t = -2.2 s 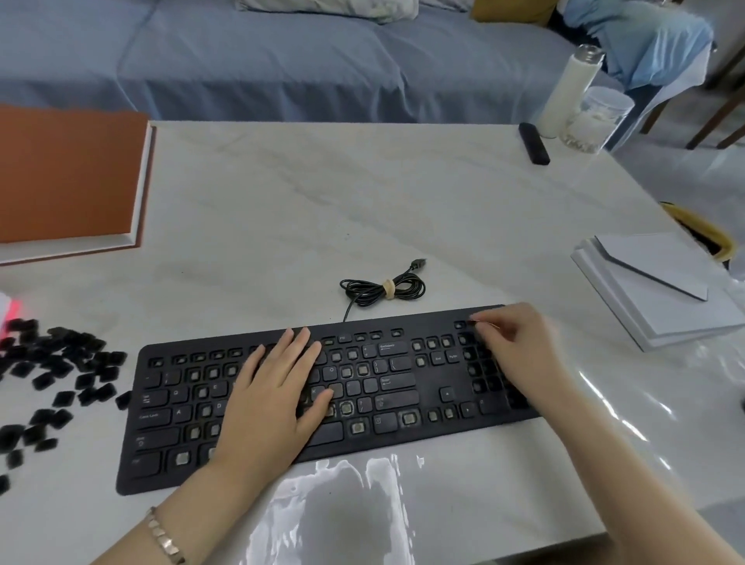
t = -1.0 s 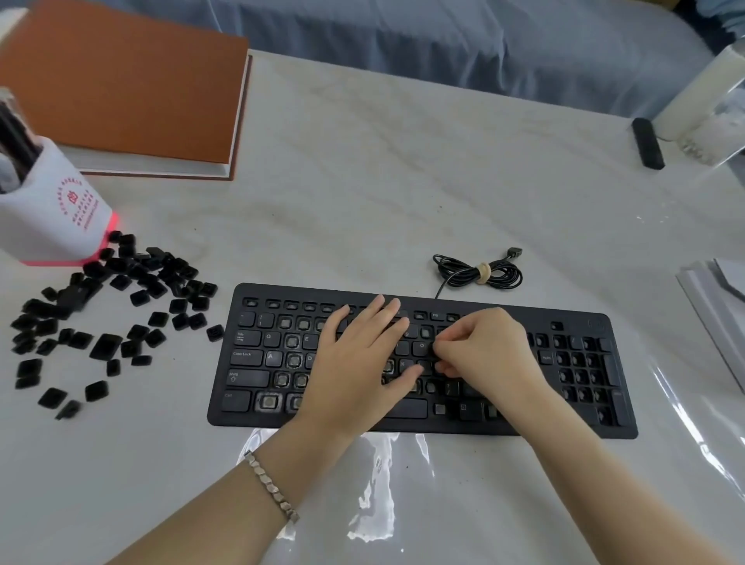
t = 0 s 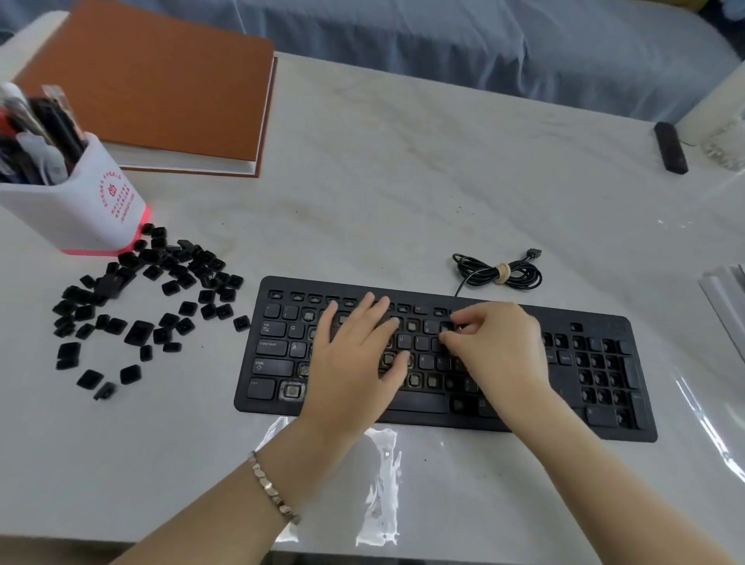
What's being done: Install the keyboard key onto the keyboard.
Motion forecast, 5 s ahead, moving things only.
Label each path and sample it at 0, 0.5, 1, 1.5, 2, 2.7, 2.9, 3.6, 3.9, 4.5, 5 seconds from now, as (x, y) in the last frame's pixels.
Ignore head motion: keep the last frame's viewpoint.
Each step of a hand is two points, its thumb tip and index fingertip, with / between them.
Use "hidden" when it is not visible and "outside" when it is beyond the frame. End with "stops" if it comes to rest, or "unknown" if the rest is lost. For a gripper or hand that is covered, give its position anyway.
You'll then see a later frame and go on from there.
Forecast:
black keycap: (447, 327) (443, 338) (439, 342) hidden hidden (437, 344) (436, 340) (452, 346) (440, 343) stops
small translucent key insert: hidden hidden hidden hidden (457, 335) hidden hidden (549, 305) stops
left hand: (402, 347)/(395, 327) (383, 350)/(380, 319) (424, 350)/(420, 332) (442, 347)/(441, 339) (444, 349)/(432, 342) (444, 346)/(430, 342) (444, 344)/(428, 338) (434, 343)/(421, 329) (404, 337)/(398, 324) stops
right hand: (445, 330)/(440, 322) (447, 335)/(440, 332) (450, 334)/(443, 332) (450, 333)/(445, 327) (463, 323)/(465, 321) (560, 281)/(545, 260) (550, 275)/(540, 258) (456, 343)/(454, 336) (453, 345)/(439, 340) (433, 347)/(439, 344) (454, 342)/(444, 324)

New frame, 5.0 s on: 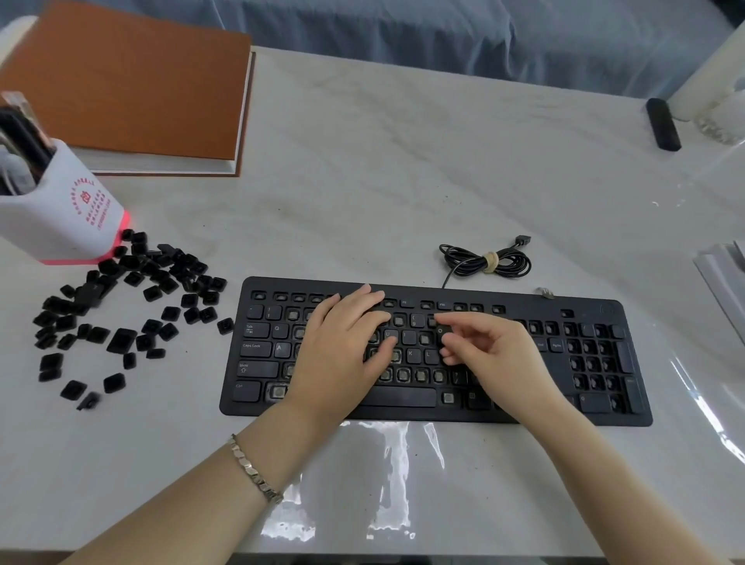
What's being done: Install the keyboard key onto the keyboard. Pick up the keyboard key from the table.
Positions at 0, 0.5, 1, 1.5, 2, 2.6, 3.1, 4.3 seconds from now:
black keycap: hidden hidden hidden hidden hidden hidden (187, 300) (359, 337)
left hand: (390, 331)/(386, 319) (389, 331)/(386, 317) (390, 331)/(386, 319) (390, 332)/(387, 320) (303, 331)/(317, 316) (158, 336)/(162, 339) (119, 314)/(135, 315) (352, 326)/(357, 345)
right hand: (441, 334)/(429, 316) (427, 339)/(417, 319) (424, 336)/(415, 316) (432, 347)/(427, 325) (385, 338)/(371, 329) (187, 317)/(184, 290) (217, 312)/(194, 307) (350, 360)/(344, 310)

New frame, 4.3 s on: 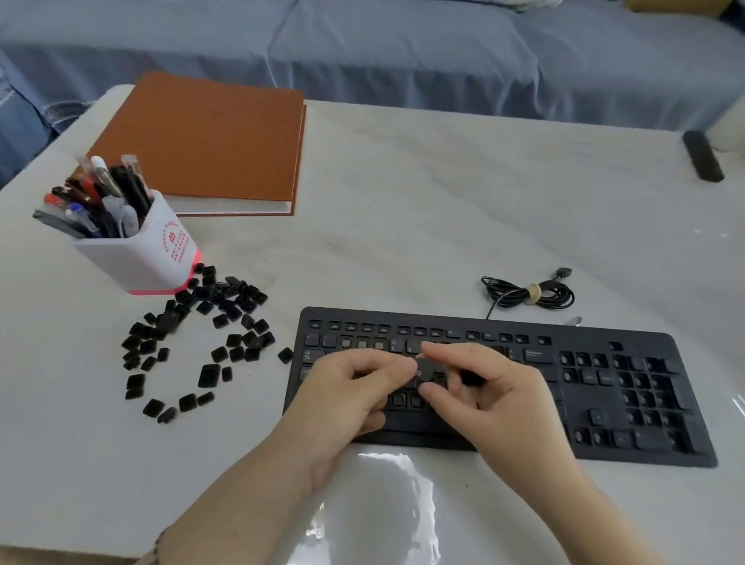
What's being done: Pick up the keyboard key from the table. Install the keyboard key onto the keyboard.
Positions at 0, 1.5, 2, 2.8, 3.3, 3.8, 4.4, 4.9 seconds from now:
black keycap: (425, 367) (450, 385) (430, 381) stops
black keycap: hidden (342, 400) (343, 401) (343, 400) (343, 400) (345, 399) (344, 401) (355, 377)
black keycap: hidden (335, 406) (335, 411) (337, 414) (337, 414) (338, 418) (337, 420) (350, 397)
black keycap: hidden (327, 411) (326, 416) (325, 416) (326, 417) (326, 416) (325, 417) (335, 397)
left hand: (415, 356)/(422, 375) (349, 377)/(364, 376) (349, 381)/(364, 379) (349, 381)/(357, 379) (347, 380)/(358, 381) (347, 380)/(359, 378) (346, 382)/(356, 379) (349, 378)/(367, 347)
right hand: (414, 389)/(414, 342) (437, 397)/(440, 376) (420, 384)/(421, 364) (421, 384)/(417, 367) (423, 387)/(420, 373) (423, 385)/(423, 373) (421, 377)/(425, 382) (428, 389)/(424, 366)

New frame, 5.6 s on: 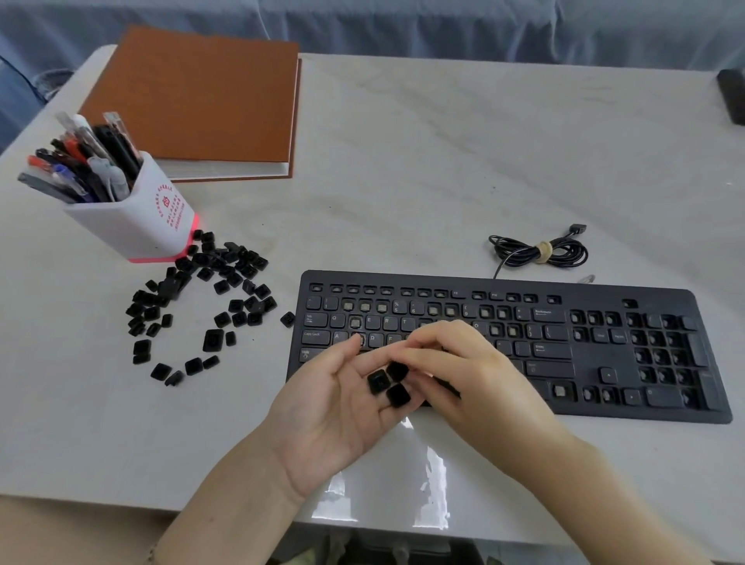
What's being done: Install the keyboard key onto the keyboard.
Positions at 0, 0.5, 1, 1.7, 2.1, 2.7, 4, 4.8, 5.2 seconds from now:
black keycap: (397, 370) (435, 335) (450, 339) (415, 385) (412, 386) (388, 360) (384, 360) hidden hidden
black keycap: (398, 396) (397, 390) hidden hidden hidden hidden (328, 354) (398, 358) (447, 359)
black keycap: (378, 382) (378, 378) hidden hidden hidden hidden (286, 365) (332, 366) (356, 367)
left hand: (367, 337)/(426, 349) (380, 341)/(428, 338) (378, 339)/(395, 333) (412, 379)/(409, 399) (351, 362)/(373, 360) (311, 348)/(319, 348) (344, 363)/(335, 346) (354, 355)/(373, 334) (372, 367)/(378, 357)
right hand: (410, 363)/(388, 350) (439, 341)/(422, 323) (463, 340)/(438, 326) (402, 400)/(409, 379) (402, 397)/(400, 379) (383, 363)/(380, 347) (389, 363)/(391, 351) (397, 361)/(388, 338) (430, 374)/(443, 347)

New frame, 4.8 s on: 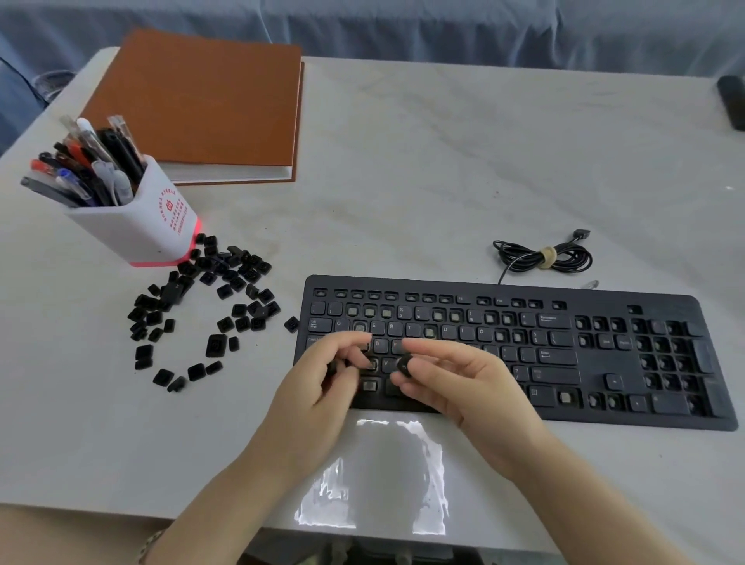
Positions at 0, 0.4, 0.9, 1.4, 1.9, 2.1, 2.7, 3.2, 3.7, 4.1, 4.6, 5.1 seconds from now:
black keycap: (405, 365) (454, 366) (519, 386) (410, 305) (390, 311) (390, 309) (388, 310) hidden hidden hidden hidden hidden
black keycap: (338, 373) (363, 374) (438, 373) (354, 345) (340, 347) (338, 348) (336, 351) (442, 359) (613, 350) (589, 338) stops
left hand: (360, 361)/(380, 340) (378, 373)/(385, 364) (444, 383)/(449, 359) (361, 351)/(360, 336) (348, 356)/(345, 338) (347, 358)/(343, 341) (340, 363)/(338, 335) (431, 362)/(446, 354) (470, 335)/(453, 302) (467, 331)/(441, 305) (459, 338)/(440, 303) (458, 338)/(440, 302)
right hand: (404, 367)/(395, 344) (437, 380)/(451, 353) (502, 396)/(513, 377) (397, 305)/(395, 290) (381, 307)/(378, 295) (380, 307)/(377, 293) (390, 324)/(386, 316) (438, 351)/(431, 341) (588, 361)/(597, 341) (576, 344)/(575, 326) (589, 346)/(582, 331) (595, 349)/(580, 329)

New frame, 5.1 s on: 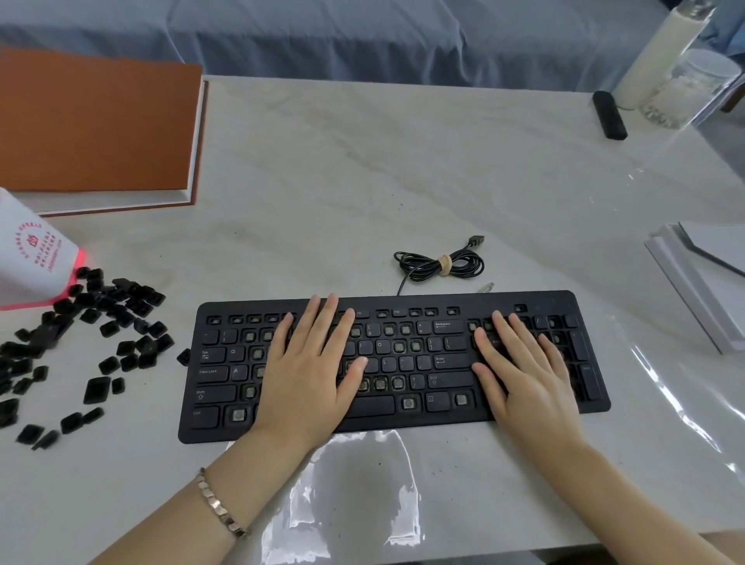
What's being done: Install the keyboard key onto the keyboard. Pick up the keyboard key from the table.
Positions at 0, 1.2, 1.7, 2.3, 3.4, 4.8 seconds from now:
black keycap: hidden hidden (150, 353) (137, 355) (395, 365) (403, 342)
black keycap: hidden (78, 419) (24, 404) (132, 376) (240, 388) (269, 393)
left hand: (357, 353)/(344, 317) (93, 405)/(98, 384) (14, 391)/(21, 373) (145, 376)/(142, 355) (256, 400)/(249, 371) (281, 402)/(272, 384)
right hand: (481, 350)/(475, 331) (186, 348)/(171, 344) (153, 344)/(141, 344) (146, 389)/(127, 345) (385, 372)/(381, 352) (394, 349)/(386, 337)

